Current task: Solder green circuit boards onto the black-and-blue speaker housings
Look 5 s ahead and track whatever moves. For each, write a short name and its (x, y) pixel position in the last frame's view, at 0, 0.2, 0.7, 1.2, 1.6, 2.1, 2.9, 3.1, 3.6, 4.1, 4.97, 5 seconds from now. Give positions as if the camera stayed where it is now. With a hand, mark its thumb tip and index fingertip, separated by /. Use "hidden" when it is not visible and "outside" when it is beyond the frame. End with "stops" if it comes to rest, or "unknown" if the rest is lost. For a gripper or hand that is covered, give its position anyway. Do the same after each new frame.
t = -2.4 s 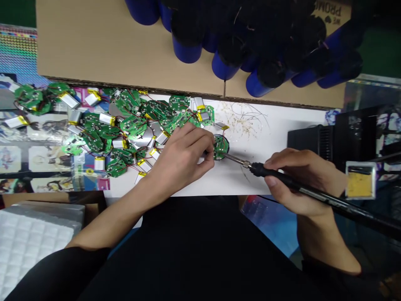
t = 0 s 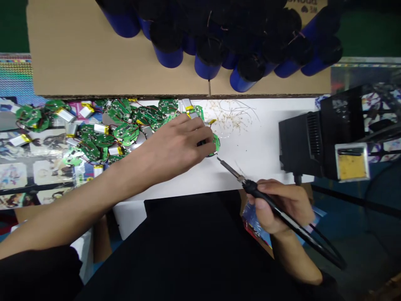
black soldering iron: (266, 200) (257, 197) (253, 197) (271, 201) (288, 185) (207, 144) (229, 144) (262, 152) (263, 148) (282, 150) (226, 157) (227, 156)
black-and-blue speaker housing: (212, 145) (213, 146) (214, 145) (214, 145) (209, 145) (22, 9) outside stops
black-and-blue speaker housing: (120, 17) (120, 17) (120, 17) (120, 17) (120, 17) (120, 17) (116, 7) (94, 19) (201, 146) (196, 144) (201, 149) (201, 149)
round green circuit board: (214, 144) (216, 144) (216, 143) (216, 144) (214, 143) outside outside stops
round green circuit board: hidden hidden hidden hidden hidden hidden (196, 140) (226, 147) (232, 145) (243, 145) (204, 157) (204, 156)
left hand: (206, 146)/(205, 155) (207, 146)/(205, 153) (210, 148)/(206, 155) (206, 144)/(204, 152) (210, 157)/(209, 150) (41, 29)/outside (128, 25)/(100, 2) (111, 18)/(76, 9) (203, 161)/(207, 140) (208, 159)/(209, 127) (198, 151)/(194, 152) (199, 151)/(196, 152)
right hand: (254, 195)/(261, 186) (241, 190)/(246, 184) (239, 191)/(242, 184) (260, 194)/(264, 189) (266, 179)/(294, 174) (189, 151)/(186, 145) (196, 156)/(204, 146) (221, 162)/(239, 152) (230, 158)/(243, 146) (236, 161)/(257, 146) (208, 169)/(207, 159) (209, 169)/(208, 159)

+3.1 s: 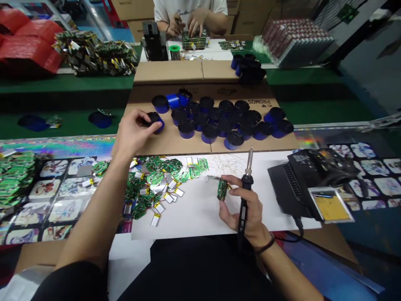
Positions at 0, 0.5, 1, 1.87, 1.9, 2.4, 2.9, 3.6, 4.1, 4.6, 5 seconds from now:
black soldering iron: (246, 192) (250, 190) (262, 191) (225, 196) (226, 196) (233, 187) (234, 189) (252, 199) (253, 211) (245, 212) (245, 213)
black-and-blue speaker housing: (154, 123) (206, 188) (203, 186) (207, 190) (207, 190) (208, 189) (208, 190) (209, 192) stops
round green circuit board: (222, 189) (228, 187) (236, 187) (209, 196) stops
left hand: (163, 124)/(150, 123) (208, 200)/(211, 184) (212, 199)/(212, 174) (204, 191)/(202, 192) (205, 192)/(203, 193) (209, 194)/(207, 194) (207, 191)/(206, 193) (203, 198)/(205, 200) stops
right hand: (221, 200)/(229, 192) (229, 198)/(234, 188) (233, 200)/(244, 188) (213, 207)/(210, 198) (213, 207)/(211, 198) (211, 192)/(219, 185) (210, 193)/(222, 188) (251, 200)/(249, 183) (243, 211)/(245, 204) (236, 213)/(235, 209) (236, 212)/(236, 208)

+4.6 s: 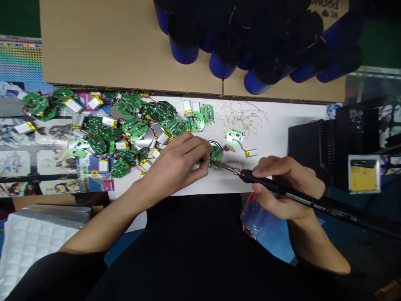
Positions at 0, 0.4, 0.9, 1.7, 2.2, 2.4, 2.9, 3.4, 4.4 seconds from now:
black soldering iron: (268, 183) (267, 183) (281, 186) (247, 160) (291, 188) (273, 211) (259, 205) (258, 205) (291, 204)
black-and-blue speaker housing: (214, 152) (213, 152) (214, 153) (214, 147) (218, 152) (220, 153) (222, 153) stops
round green circuit board: (216, 156) (214, 156) (215, 157) (220, 155) (224, 154) (226, 154) (227, 154) stops
left hand: (205, 158)/(208, 164) (205, 157)/(208, 164) (206, 157)/(208, 163) (209, 162)/(213, 158) (211, 157)/(210, 157) (210, 154)/(209, 158) stops
right hand: (251, 182)/(255, 178) (250, 180)/(255, 177) (266, 182)/(273, 177) (221, 164)/(224, 152) (283, 193)/(289, 174) (260, 205)/(266, 194) (243, 198)/(248, 190) (242, 199)/(248, 191) (264, 188)/(298, 186)

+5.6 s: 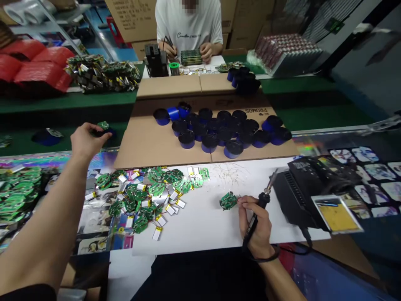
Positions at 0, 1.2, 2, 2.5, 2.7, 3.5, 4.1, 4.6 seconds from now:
black soldering iron: (259, 209) (257, 208) (237, 203) (236, 198) (240, 196) (270, 206) (257, 203) (262, 206)
black-and-blue speaker housing: (187, 139) (205, 208) (208, 203) (210, 204) stops
round green circuit board: (228, 201) (226, 207) (215, 207) (214, 206) (213, 203) stops
right hand: (240, 206)/(242, 204) (241, 207)/(240, 203) (229, 203)/(219, 202) (224, 201)/(219, 197) (225, 199)/(225, 196) (270, 204)/(267, 192) (247, 201)/(248, 192) (256, 207)/(255, 194)

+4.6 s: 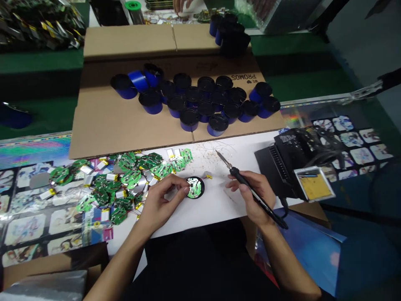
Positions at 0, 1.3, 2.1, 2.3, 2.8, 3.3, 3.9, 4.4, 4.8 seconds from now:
black soldering iron: (246, 185) (217, 188) (217, 187) (217, 187) (215, 198) (223, 197) (244, 203) (234, 206) (232, 207)
left hand: (187, 187)/(187, 189) (190, 190)/(190, 191) (191, 193)/(193, 194) (190, 191)/(190, 193) (185, 191)/(184, 191) (190, 197)/(192, 199) (186, 197)/(189, 200) stops
right hand: (240, 186)/(240, 173) (197, 194)/(202, 189) (198, 192)/(198, 190) (199, 196)/(197, 193) (202, 203)/(196, 203) (213, 208)/(206, 197) (233, 202)/(235, 195) (225, 206)/(226, 200) (224, 207)/(223, 203)

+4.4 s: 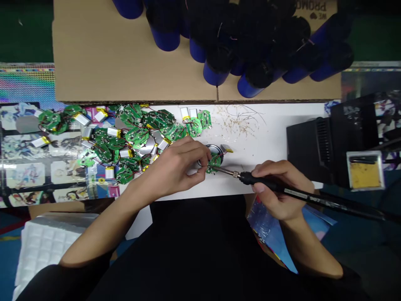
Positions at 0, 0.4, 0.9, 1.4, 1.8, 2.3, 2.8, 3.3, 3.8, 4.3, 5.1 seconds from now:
black soldering iron: (264, 183) (263, 184) (268, 185) (280, 176) (245, 165) (252, 161) (249, 165) (282, 205) (269, 204) (268, 204) (293, 187)
round green circuit board: (214, 163) (214, 162) (213, 162) (214, 162) (215, 161) (219, 158) (220, 158) (220, 158) (221, 158) (221, 158) (218, 155)
left hand: (204, 164)/(207, 171) (204, 164)/(207, 171) (204, 164)/(207, 171) (204, 165)/(206, 171) (207, 166)/(209, 168) (212, 168)/(216, 167) (212, 167)/(216, 166) (214, 167)/(214, 166) (216, 167)/(216, 167) (216, 168)/(216, 167) (214, 174)/(214, 166)
right hand: (251, 181)/(254, 176) (251, 183)/(252, 178) (256, 183)/(259, 177) (271, 184)/(274, 163) (219, 173)/(222, 162) (223, 172)/(225, 162) (227, 175)/(225, 170) (268, 198)/(273, 190) (256, 198)/(257, 192) (258, 199)/(258, 194) (273, 184)/(295, 175)

